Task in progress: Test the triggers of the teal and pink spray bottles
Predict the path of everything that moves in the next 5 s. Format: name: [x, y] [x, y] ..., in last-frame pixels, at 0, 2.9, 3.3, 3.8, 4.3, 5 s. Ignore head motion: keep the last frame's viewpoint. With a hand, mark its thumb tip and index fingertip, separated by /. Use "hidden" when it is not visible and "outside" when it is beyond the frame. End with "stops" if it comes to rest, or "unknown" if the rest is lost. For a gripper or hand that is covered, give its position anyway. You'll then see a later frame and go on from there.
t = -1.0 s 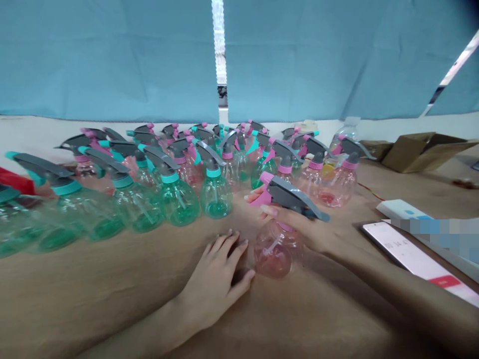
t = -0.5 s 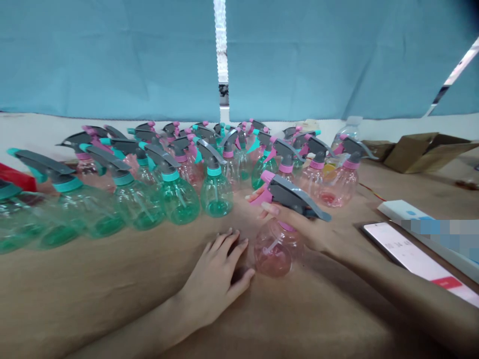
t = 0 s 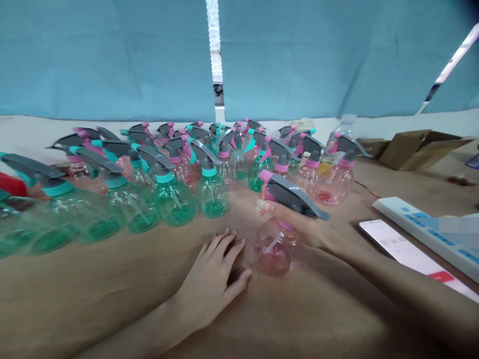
right hand: [260, 210]/[270, 213] [269, 217]/[266, 221] [262, 218]/[263, 222] [261, 216]/[261, 219] [261, 216]/[264, 219] [261, 221]/[266, 226]

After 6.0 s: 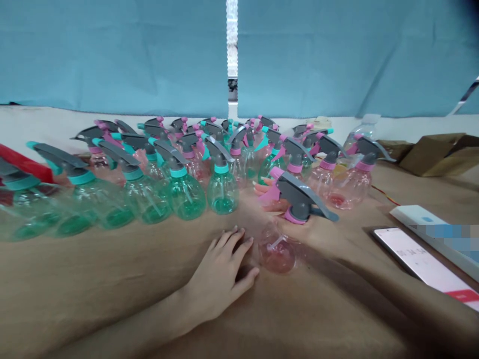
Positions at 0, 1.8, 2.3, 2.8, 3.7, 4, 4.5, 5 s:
pink spray bottle: [284, 229] [288, 229] [286, 228] [276, 211] [263, 191] [257, 186] [255, 179] [256, 177]
right hand: [272, 215]/[270, 220] [280, 218]/[265, 210] [275, 218]/[260, 205] unknown

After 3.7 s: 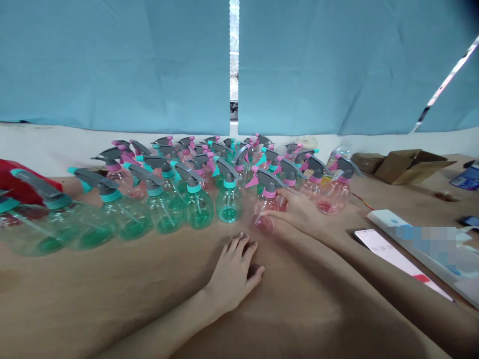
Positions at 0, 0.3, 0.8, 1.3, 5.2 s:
pink spray bottle: [266, 202] [261, 198] [259, 192] stops
pink spray bottle: [290, 183] [290, 183] [290, 183] [290, 183] [292, 222]
right hand: [265, 211]/[273, 197] [258, 202]/[264, 190] [257, 200]/[264, 182] [295, 194]/[302, 185] [279, 210]/[280, 211]

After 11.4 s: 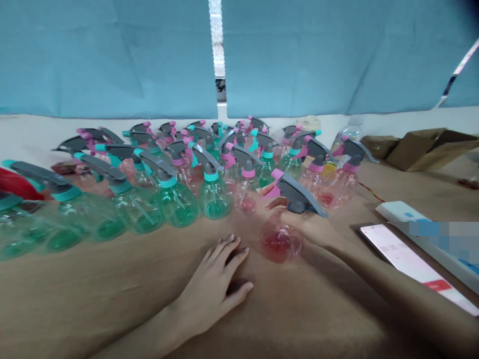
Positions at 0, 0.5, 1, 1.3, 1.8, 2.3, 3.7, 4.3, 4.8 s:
right hand: [276, 212]/[273, 210] [278, 211]/[274, 211] [278, 212]/[280, 213] [276, 211]/[273, 206] [276, 211]/[278, 207] [278, 211]/[276, 207] [280, 209]/[276, 206] [274, 213]/[276, 193] [287, 235]/[287, 208]

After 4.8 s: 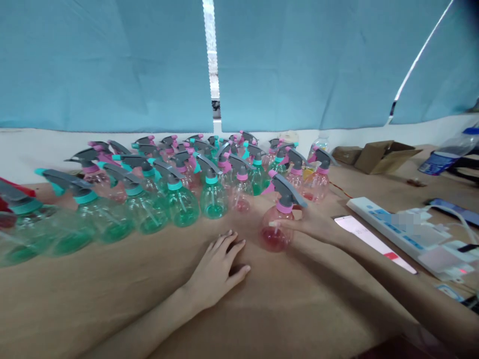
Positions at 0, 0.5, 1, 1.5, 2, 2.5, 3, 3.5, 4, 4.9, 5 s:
pink spray bottle: [279, 216] [271, 193] [268, 186] [270, 182] stops
pink spray bottle: [295, 177] [295, 177] [295, 177] [295, 177] [297, 177] [307, 184] [300, 224] [251, 257] [236, 254] [244, 234] [244, 234]
left hand: [248, 268]/[245, 244] [247, 268]/[245, 245] [246, 268]/[244, 244] [245, 264]/[245, 243] [270, 254]/[273, 239] [280, 256]/[284, 242] [286, 268]/[268, 226] [256, 290]/[244, 242] [250, 293]/[235, 239] [236, 275]/[232, 245] [236, 275]/[232, 246]
right hand: [276, 223]/[275, 203] [271, 196]/[274, 185] [267, 188]/[271, 173] [283, 188]/[283, 179] [291, 179]/[297, 169] [298, 186]/[300, 181] [291, 237]/[294, 222] [244, 263]/[244, 231] [222, 235]/[222, 223] [237, 216]/[235, 213] [237, 216]/[234, 214]

